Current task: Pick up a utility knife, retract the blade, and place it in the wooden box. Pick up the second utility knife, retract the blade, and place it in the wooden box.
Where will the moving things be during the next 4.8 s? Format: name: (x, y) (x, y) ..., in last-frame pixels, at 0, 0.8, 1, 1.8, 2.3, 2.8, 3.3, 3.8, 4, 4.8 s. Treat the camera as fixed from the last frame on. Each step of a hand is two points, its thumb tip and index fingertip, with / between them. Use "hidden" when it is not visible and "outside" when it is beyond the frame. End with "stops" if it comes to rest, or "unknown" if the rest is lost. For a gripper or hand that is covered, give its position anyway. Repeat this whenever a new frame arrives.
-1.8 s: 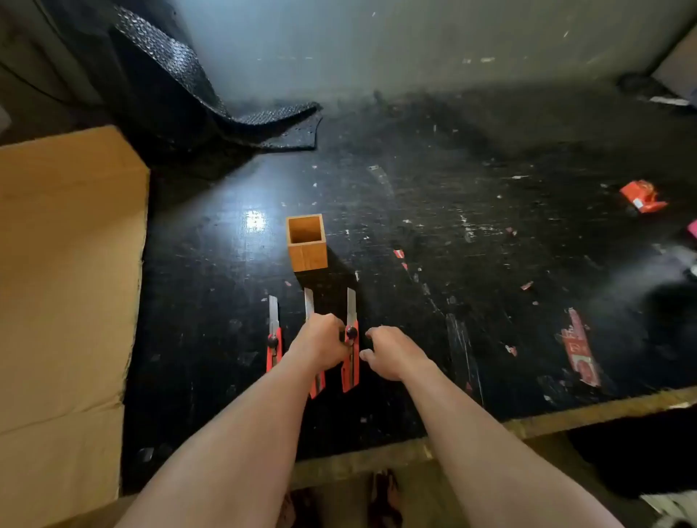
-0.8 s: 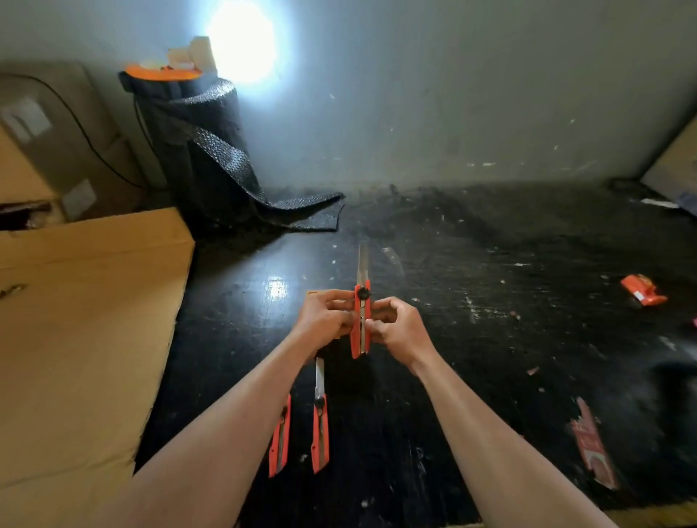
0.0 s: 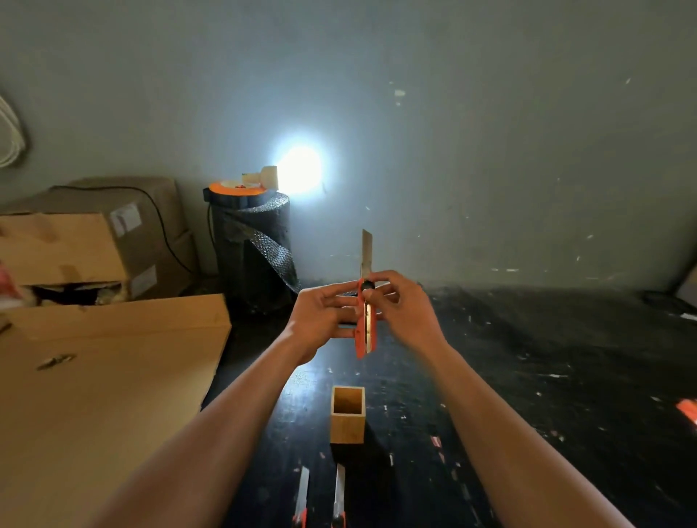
red utility knife: (366, 308) (358, 292) (357, 294) (357, 290) (356, 288) (358, 315) (356, 345) (350, 372) (350, 377) (352, 394)
left hand: (357, 315)/(363, 289) (352, 300)/(354, 275) (351, 300)/(353, 274) (351, 297)/(351, 268) (348, 296)/(350, 268) (353, 324)/(355, 297) (351, 381)/(337, 357) (350, 412)/(332, 381) (350, 410)/(332, 379) (336, 494)/(332, 468)
right hand: (368, 288)/(366, 280) (359, 316)/(359, 309) (356, 321)/(356, 305) (356, 318)/(356, 304) (354, 315)/(358, 305) (359, 309)/(364, 293) (359, 350)/(361, 346) (354, 381)/(353, 382) (357, 382)/(354, 379) (359, 489)/(359, 470)

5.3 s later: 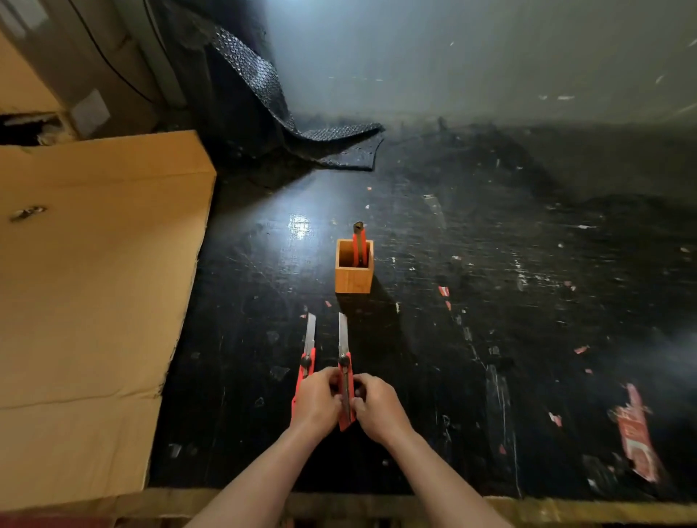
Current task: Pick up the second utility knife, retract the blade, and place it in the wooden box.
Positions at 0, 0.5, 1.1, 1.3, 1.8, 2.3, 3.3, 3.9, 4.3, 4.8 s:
red utility knife: (345, 381) (356, 344) (373, 209) (378, 191) (377, 189) (377, 171) (367, 154) (368, 154) (364, 161) (366, 201)
left hand: (342, 393)/(348, 372) (353, 354)/(359, 329) (361, 234)/(369, 196) (362, 223)/(371, 186) (358, 214)/(371, 175) (363, 198)/(372, 162) (357, 177)/(362, 139) (358, 178)/(362, 139) (354, 186)/(358, 146) (342, 231)/(342, 212)
right hand: (348, 397)/(345, 380) (361, 362)/(358, 339) (387, 208)/(388, 177) (388, 167)/(383, 148) (373, 178)/(374, 161) (376, 208)/(374, 196) (369, 197)/(369, 170) (369, 199)/(372, 181) (365, 184)/(376, 176) (367, 201)/(369, 187)

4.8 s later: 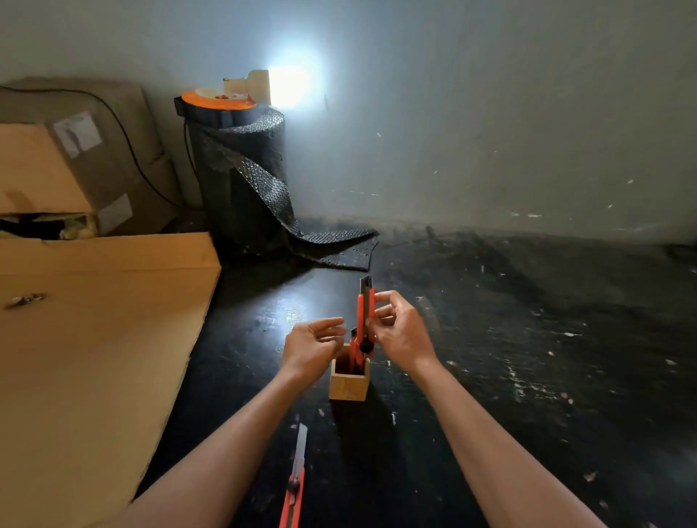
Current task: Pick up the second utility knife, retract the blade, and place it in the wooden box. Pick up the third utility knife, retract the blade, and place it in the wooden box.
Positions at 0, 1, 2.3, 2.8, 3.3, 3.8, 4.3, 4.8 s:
red utility knife: (366, 317) (342, 354) stops
red utility knife: (294, 488) (294, 488) (283, 521) (301, 460) (351, 351) (373, 310) (366, 319) (372, 314)
left hand: (342, 341)/(342, 321) (343, 375)/(337, 345) (288, 522)/(294, 500) (308, 451)/(312, 427) (348, 343)/(354, 308) (360, 304)/(364, 267) (351, 304)/(357, 268) (355, 299)/(360, 261)
right hand: (367, 315)/(369, 302) (350, 350)/(348, 348) (292, 523)/(295, 501) (315, 459)/(316, 437) (365, 339)/(365, 317) (379, 272)/(374, 259) (370, 317)/(368, 302) (364, 328)/(369, 316)

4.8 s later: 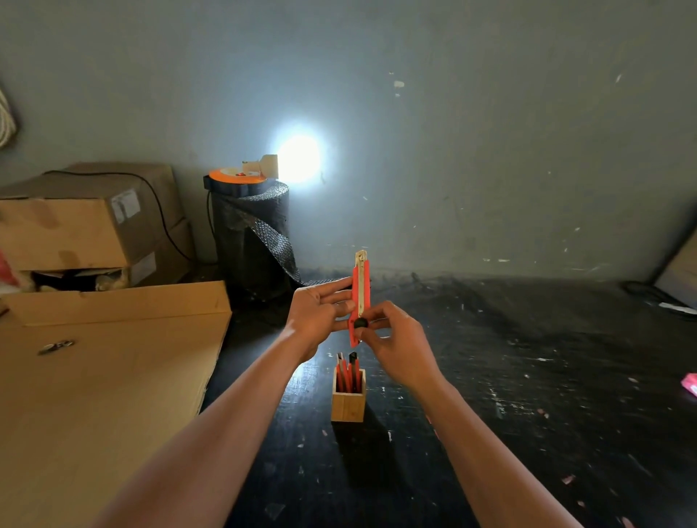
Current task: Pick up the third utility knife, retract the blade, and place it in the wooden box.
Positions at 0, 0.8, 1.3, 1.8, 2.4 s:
red utility knife: (360, 298) (362, 294) (362, 292) (360, 325) (357, 361)
left hand: (350, 308)/(353, 283) (352, 304)/(354, 280) (353, 302)/(356, 281) (350, 341)/(355, 323) (347, 388)/(343, 369)
right hand: (357, 328)/(361, 318) (355, 324)/(361, 310) (355, 318)/(366, 311) (362, 319)/(363, 310) (358, 358)/(359, 357)

